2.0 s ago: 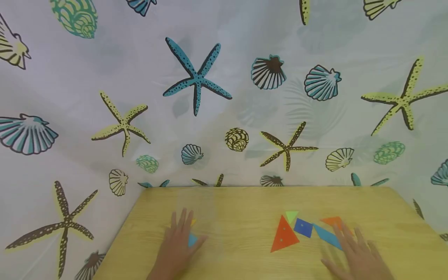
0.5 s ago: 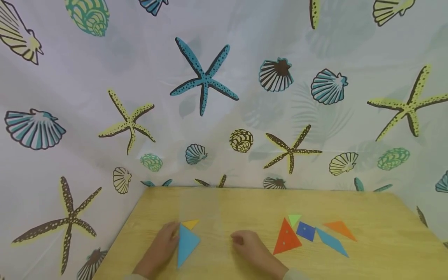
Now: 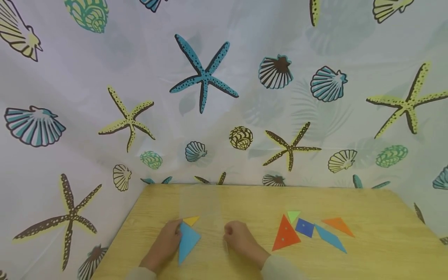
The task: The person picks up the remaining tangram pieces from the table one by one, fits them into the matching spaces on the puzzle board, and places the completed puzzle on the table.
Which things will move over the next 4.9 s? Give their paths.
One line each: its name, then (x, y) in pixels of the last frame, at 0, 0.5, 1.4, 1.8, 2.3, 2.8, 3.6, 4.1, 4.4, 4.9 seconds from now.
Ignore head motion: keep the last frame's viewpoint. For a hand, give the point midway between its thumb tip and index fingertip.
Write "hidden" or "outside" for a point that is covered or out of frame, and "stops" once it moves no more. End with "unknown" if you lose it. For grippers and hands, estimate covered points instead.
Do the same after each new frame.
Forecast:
clear plastic puzzle case: (202, 224) (205, 226) (235, 224) (252, 225) (268, 228) stops
large light blue triangle: (188, 240) (191, 241) (221, 238) (238, 241) (255, 246) stops
small yellow triangle: (191, 221) (197, 222) (226, 221) (243, 222) (258, 226) (263, 225) stops
large red triangle: (285, 235) (285, 235) (288, 232) (293, 228) (301, 229) (300, 227) stops
left hand: (185, 221) (192, 225) (219, 223) (235, 226) (250, 233) (250, 229) (262, 235) stops
right hand: (230, 232) (235, 233) (258, 235) (278, 241) (294, 243) (296, 238) (298, 234) stops

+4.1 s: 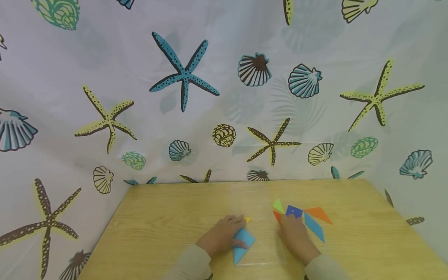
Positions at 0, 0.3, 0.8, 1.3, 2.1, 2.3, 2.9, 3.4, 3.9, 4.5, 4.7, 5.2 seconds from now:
large red triangle: (278, 217) (277, 216) (279, 218) (289, 220) (307, 224) (309, 223) (314, 225) (309, 237) (298, 246) (285, 249) (282, 249) (276, 251)
right hand: (280, 224) (281, 224) (281, 226) (290, 214) (309, 208) (313, 208) (325, 212) (320, 226) (309, 237) (295, 240) (293, 242) (286, 243)

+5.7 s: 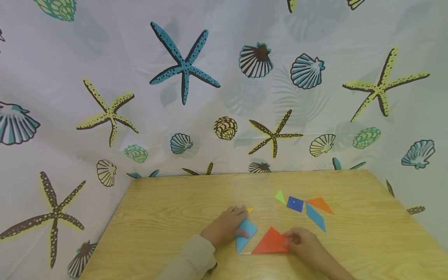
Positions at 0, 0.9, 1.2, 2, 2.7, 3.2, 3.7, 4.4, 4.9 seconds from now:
large red triangle: (272, 243) (261, 244) (260, 245) (259, 244) (258, 246) stops
right hand: (281, 236) (270, 239) (269, 239) (266, 240) (264, 241) (264, 242) (265, 242) (274, 230) (309, 212)

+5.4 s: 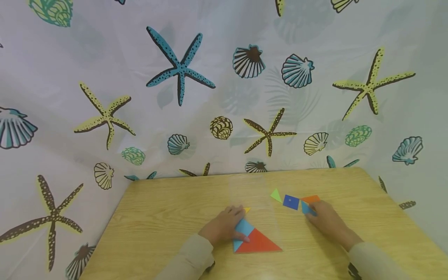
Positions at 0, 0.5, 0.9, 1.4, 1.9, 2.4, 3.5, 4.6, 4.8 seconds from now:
light blue parallelogram: (308, 210) (305, 206) (307, 207) (310, 212) (314, 217) (299, 215) (276, 228) stops
right hand: (306, 211) (304, 210) (305, 210) (310, 209) (310, 209) (299, 208) (276, 220) stops

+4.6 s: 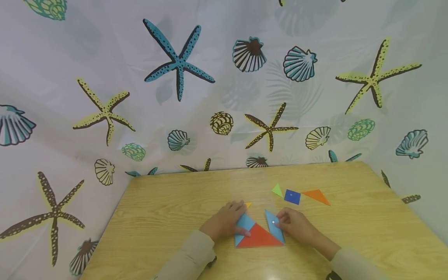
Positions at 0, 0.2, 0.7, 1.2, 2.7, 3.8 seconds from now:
right hand: (275, 217) (276, 218) (275, 219) (274, 221) (265, 219) (266, 221)

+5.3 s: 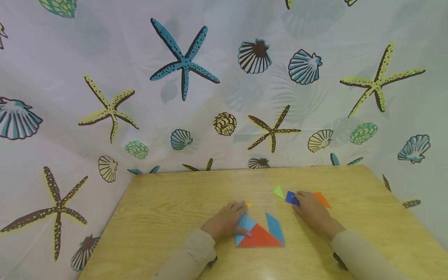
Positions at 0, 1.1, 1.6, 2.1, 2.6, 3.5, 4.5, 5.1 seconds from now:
dark blue square: (293, 198) (290, 198) (291, 197) (290, 197) (290, 196) (295, 197) (284, 216) (269, 217)
right hand: (292, 198) (295, 201) (294, 201) (295, 201) (294, 200) (295, 196) (287, 208) (273, 209)

